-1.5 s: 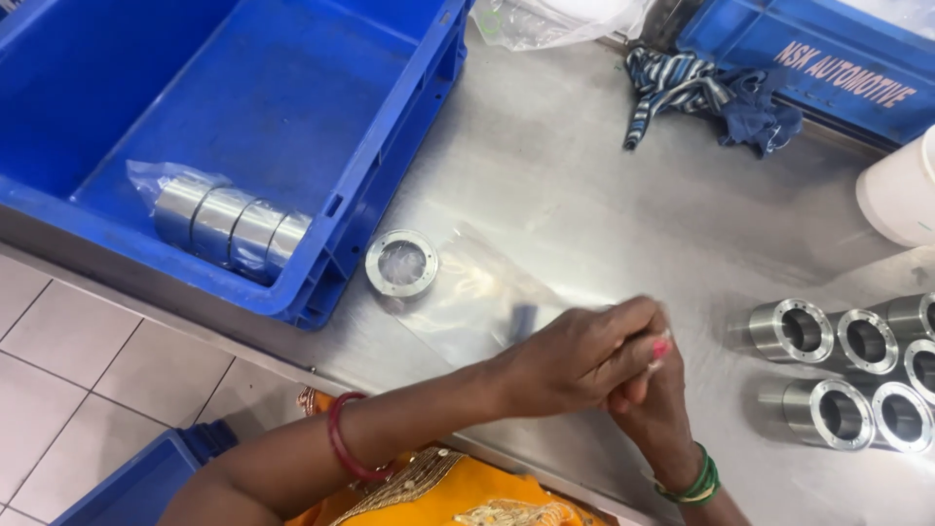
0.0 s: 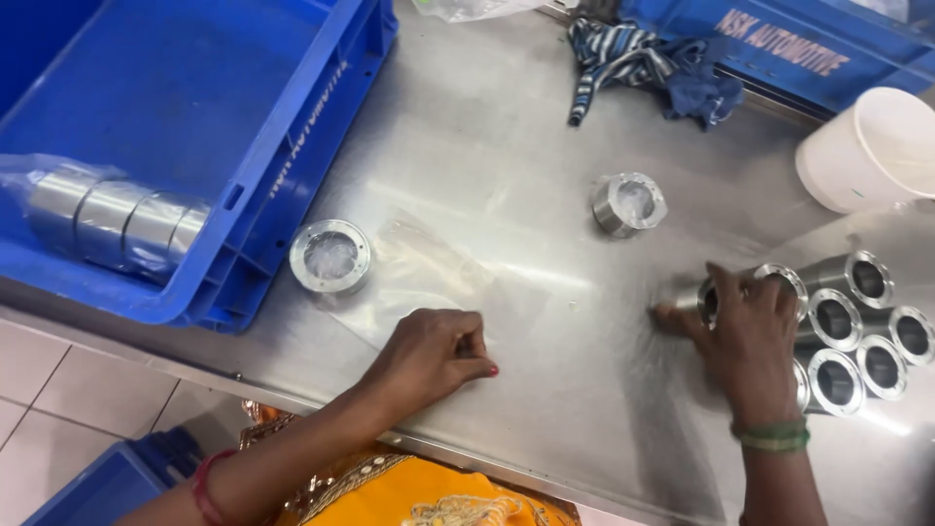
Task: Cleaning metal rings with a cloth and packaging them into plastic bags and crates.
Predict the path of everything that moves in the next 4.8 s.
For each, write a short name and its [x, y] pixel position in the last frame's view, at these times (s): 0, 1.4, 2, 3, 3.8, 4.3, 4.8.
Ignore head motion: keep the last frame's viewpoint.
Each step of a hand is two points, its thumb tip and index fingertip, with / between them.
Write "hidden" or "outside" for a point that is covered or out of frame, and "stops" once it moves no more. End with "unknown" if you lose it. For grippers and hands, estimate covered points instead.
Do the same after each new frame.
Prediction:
steel ring: [701, 304] [583, 339] [553, 337] [670, 264] [692, 242] stops
steel ring: [777, 288] [777, 288] [777, 288] [777, 288] [535, 350] [552, 337] [570, 312]
left hand: [492, 358]/[476, 351] [593, 304]/[569, 301] [536, 376]/[543, 312] [489, 371]/[475, 355] [506, 321]/[492, 324] [570, 375]/[579, 308] [586, 357]/[551, 295]
right hand: [657, 312]/[700, 270] [522, 374]/[567, 291] [588, 357]/[585, 343] [715, 245]/[729, 236] [543, 344]/[557, 322] [565, 364]/[571, 343] [546, 390]/[572, 325]

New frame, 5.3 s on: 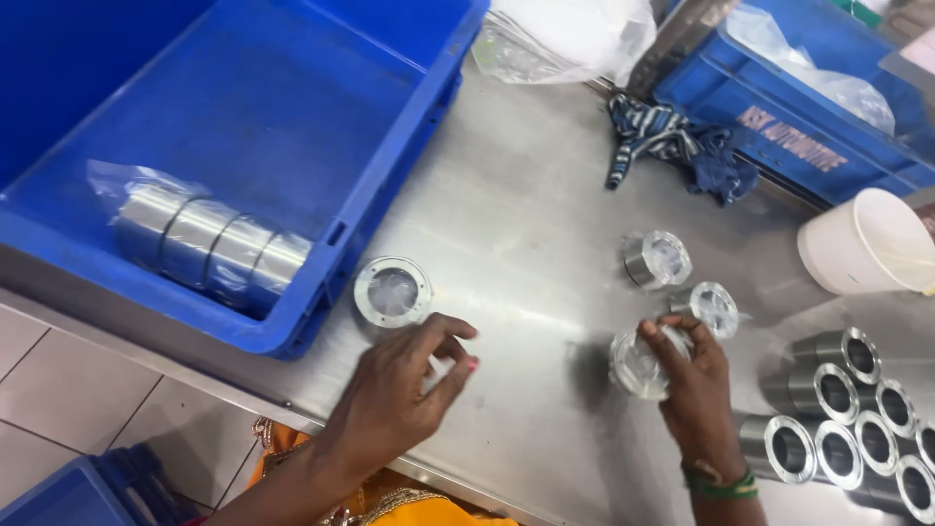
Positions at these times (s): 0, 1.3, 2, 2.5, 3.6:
steel ring in clear plastic: [393, 294] [569, 301] [537, 312] [507, 322] hidden
steel ring: [657, 260] hidden hidden [566, 333] hidden
steel ring: [707, 310] [666, 266] [628, 255] [596, 341] [130, 99]
steel ring: [646, 361] hidden hidden [537, 330] hidden
left hand: [474, 363]/[468, 336] [642, 379]/[652, 320] [606, 354]/[635, 289] [526, 371]/[548, 301] [119, 111]/[175, 19]
right hand: [651, 328]/[655, 320] [653, 267]/[653, 239] [623, 280]/[625, 241] [552, 374]/[578, 295] [115, 180]/[143, 41]

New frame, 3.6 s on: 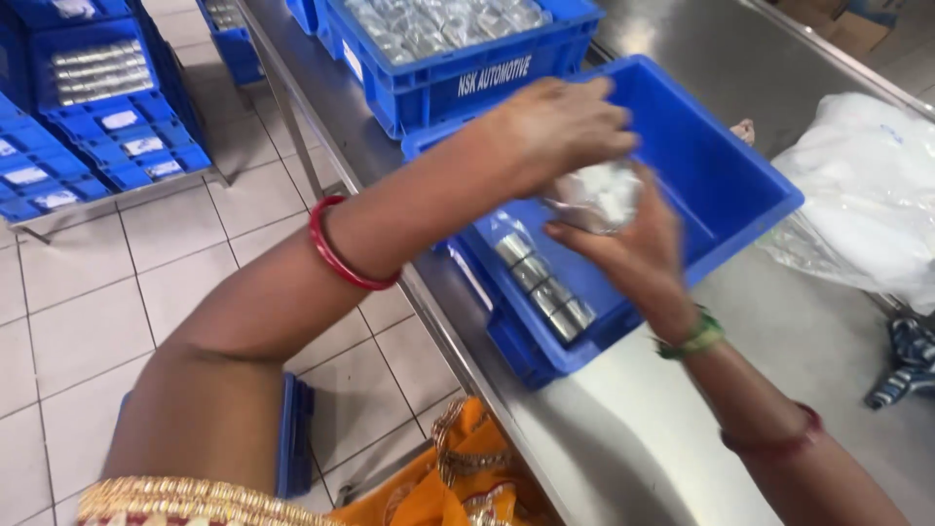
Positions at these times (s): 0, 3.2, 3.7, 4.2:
left hand: [548, 190]/[616, 152] [558, 281]/[552, 291] [553, 289]/[545, 302] [555, 292]/[552, 295]

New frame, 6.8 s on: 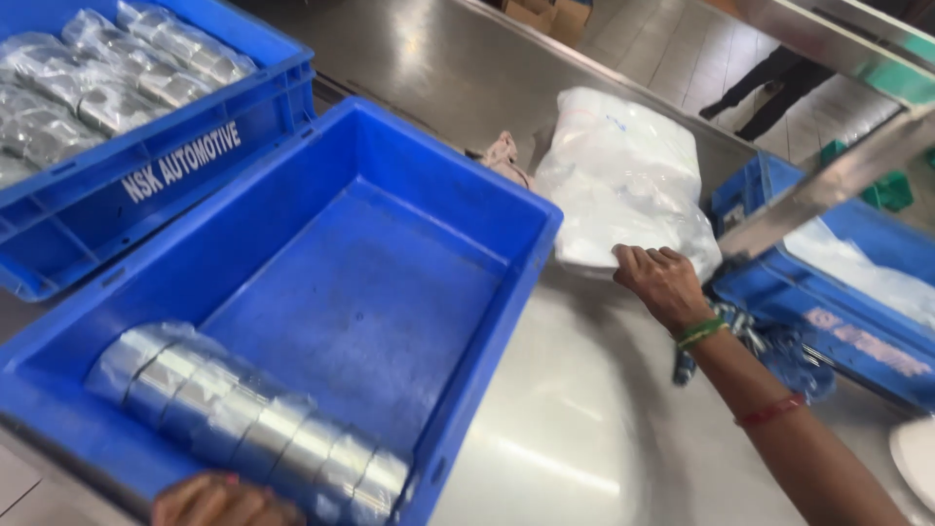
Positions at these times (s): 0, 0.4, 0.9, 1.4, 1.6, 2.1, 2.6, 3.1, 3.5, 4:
stack of clear plastic bags: [606, 234] [685, 457] outside outside outside outside outside outside stops
left hand: [283, 498]/[280, 500] outside outside outside outside outside outside/[571, 513] outside outside outside
right hand: [617, 272]/[623, 257] [721, 477]/[714, 454] outside outside outside outside outside outside outside outside

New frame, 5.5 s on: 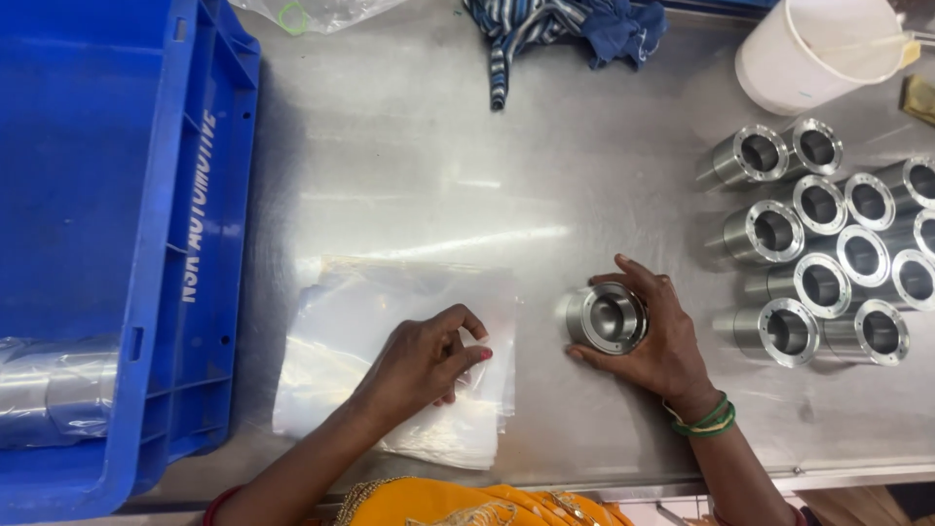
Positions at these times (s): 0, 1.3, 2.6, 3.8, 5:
steel ring: [606, 317] [745, 358] [647, 343] [573, 285] [554, 294]
steel ring: [776, 332] [776, 332] [776, 332] [776, 332] [585, 396]
left hand: [486, 352]/[474, 345] [561, 383]/[540, 381] [597, 360]/[612, 304] [511, 413]/[520, 375] [577, 368]/[561, 361]
right hand: [572, 362]/[615, 258] [831, 376]/[717, 284] [599, 355]/[605, 325] [604, 251]/[613, 227] [603, 369]/[610, 354]

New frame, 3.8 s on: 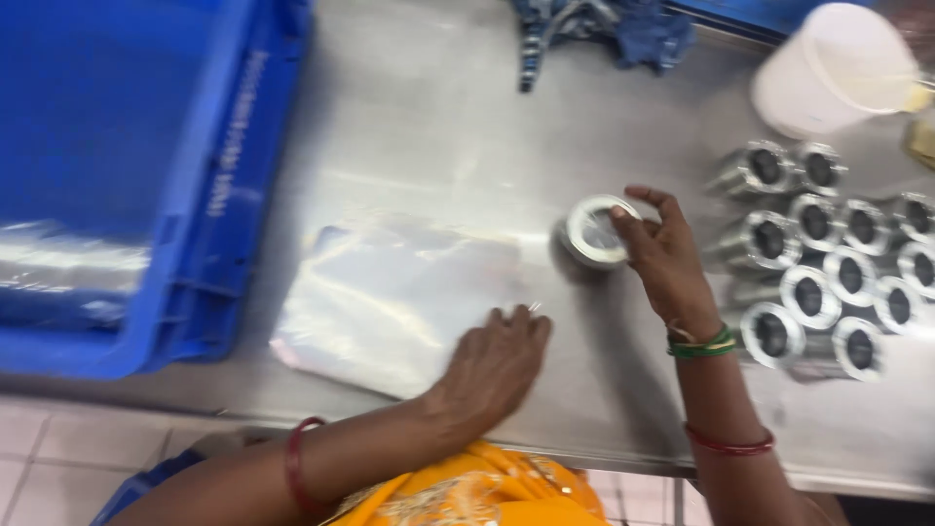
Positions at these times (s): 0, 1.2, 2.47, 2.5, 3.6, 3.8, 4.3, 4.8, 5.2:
steel ring: [599, 231] [607, 182] stops
steel ring: [764, 335] [596, 350] [641, 324] [652, 323] [642, 232] stops
steel ring: [763, 240] [763, 240] [763, 240] [763, 240] [637, 351] [607, 360] [626, 361] [594, 320] [616, 305]
left hand: [521, 365]/[532, 330] [591, 320]/[576, 314] [585, 419]/[575, 337] [563, 415]/[557, 331] [560, 343]/[538, 335] [567, 340]/[542, 348] [628, 345]/[608, 343] [565, 341]/[567, 300] [605, 358]/[579, 285]
right hand: [624, 217]/[633, 197] [612, 333]/[617, 324] [644, 321]/[664, 297] [654, 311]/[667, 289] [616, 367]/[641, 305] [610, 371]/[614, 316] [576, 353]/[616, 313] [596, 346]/[592, 340] [592, 338]/[632, 298]

